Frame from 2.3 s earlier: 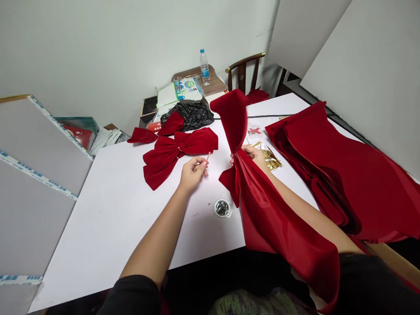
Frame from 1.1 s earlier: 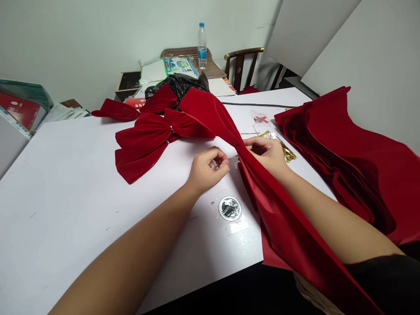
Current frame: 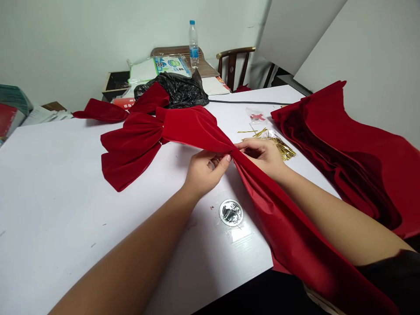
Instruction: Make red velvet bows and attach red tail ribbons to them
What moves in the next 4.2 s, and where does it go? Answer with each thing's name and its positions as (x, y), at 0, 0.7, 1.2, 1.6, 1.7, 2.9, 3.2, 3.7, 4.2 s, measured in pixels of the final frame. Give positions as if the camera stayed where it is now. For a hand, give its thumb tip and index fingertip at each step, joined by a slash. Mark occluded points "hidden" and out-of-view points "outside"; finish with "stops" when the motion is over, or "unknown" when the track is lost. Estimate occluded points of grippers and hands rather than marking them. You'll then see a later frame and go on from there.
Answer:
red velvet bow with long tails: (266, 192) (265, 197) (261, 196) (263, 195) (263, 194) (260, 195) (256, 195) (255, 192) (256, 191)
right hand: (231, 160)/(230, 153) (232, 156)/(229, 152) (231, 156)/(227, 154) (232, 156)/(230, 155) (233, 158)/(231, 156) (231, 165)/(250, 146) (229, 157)/(244, 145) (231, 155)/(242, 145) (230, 161)/(237, 144)

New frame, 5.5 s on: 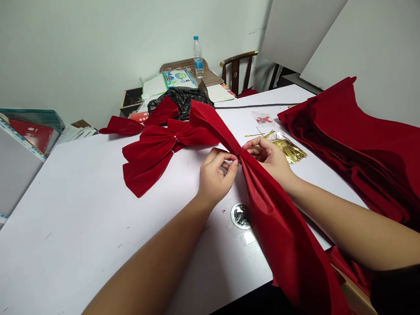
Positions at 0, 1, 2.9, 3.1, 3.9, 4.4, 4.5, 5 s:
red velvet bow with long tails: (264, 194) (269, 188) (276, 195) (276, 196) (266, 205) (272, 200) (272, 200) (269, 202)
right hand: (236, 166)/(246, 150) (246, 157)/(251, 153) unknown

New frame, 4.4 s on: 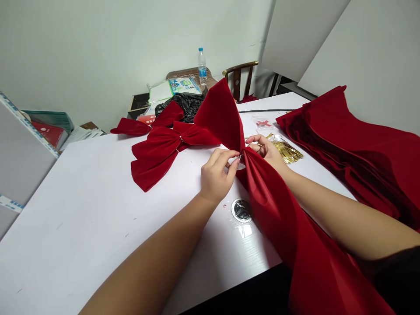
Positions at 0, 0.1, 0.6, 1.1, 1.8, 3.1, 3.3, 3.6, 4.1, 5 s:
red velvet bow with long tails: (269, 192) (268, 193) (266, 195) (263, 202) (271, 192) (270, 196) (270, 196) (269, 196) (264, 201) (273, 188)
right hand: (244, 158)/(249, 144) (244, 159)/(248, 144) (238, 162)/(245, 149) (242, 161)/(247, 152) (243, 161)/(252, 151) (241, 158)/(250, 153) (241, 159)/(251, 153) (240, 161)/(249, 156) (237, 165)/(244, 162) (243, 157)/(245, 158)

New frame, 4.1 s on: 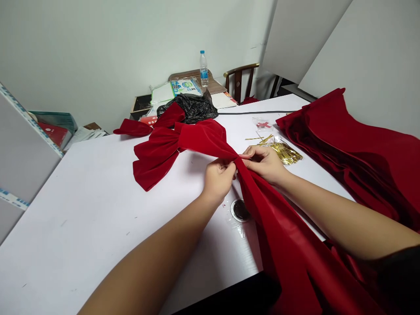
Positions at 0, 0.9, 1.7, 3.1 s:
red velvet bow with long tails: (264, 201) (272, 188) (270, 189) (253, 194)
gold twist tie: (240, 161) (242, 162) (246, 151) (251, 161)
left hand: (239, 163)/(237, 165) (244, 161)/(237, 163) (240, 154)/(232, 163) (245, 164)/(246, 178)
right hand: (237, 165)/(244, 163) (242, 158)/(245, 159) (246, 157)/(248, 155) (253, 163)/(247, 162)

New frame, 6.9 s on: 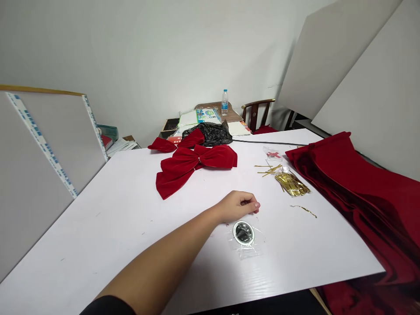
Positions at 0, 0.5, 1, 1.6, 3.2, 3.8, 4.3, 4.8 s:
red velvet tail ribbon with notched end: hidden hidden hidden hidden (182, 220) (187, 155) (200, 193) (200, 193)
left hand: (262, 208)/(255, 213) (258, 202)/(257, 205) (230, 185)/(225, 192) (231, 186)/(227, 193) (160, 114)/(154, 120) (118, 122)/(110, 119) unknown

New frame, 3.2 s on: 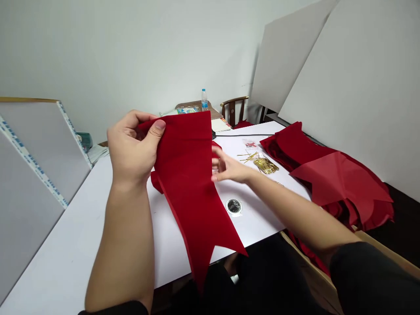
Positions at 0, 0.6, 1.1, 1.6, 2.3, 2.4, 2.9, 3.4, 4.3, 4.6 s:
red velvet tail ribbon with notched end: (192, 192) (184, 150) (195, 184) (196, 183) (198, 175) (197, 174) (194, 174) (196, 175) (204, 185) (201, 190)
left hand: (171, 118)/(161, 123) (123, 127)/(115, 124) unknown
right hand: (213, 183)/(201, 154) (232, 169)/(232, 167) (237, 174)/(234, 172) (238, 177)/(241, 175) (242, 153)/(248, 155) (244, 152)/(247, 155) (246, 149)/(246, 152) (247, 148)/(249, 153) (217, 171)/(214, 162) (186, 186)/(187, 180)

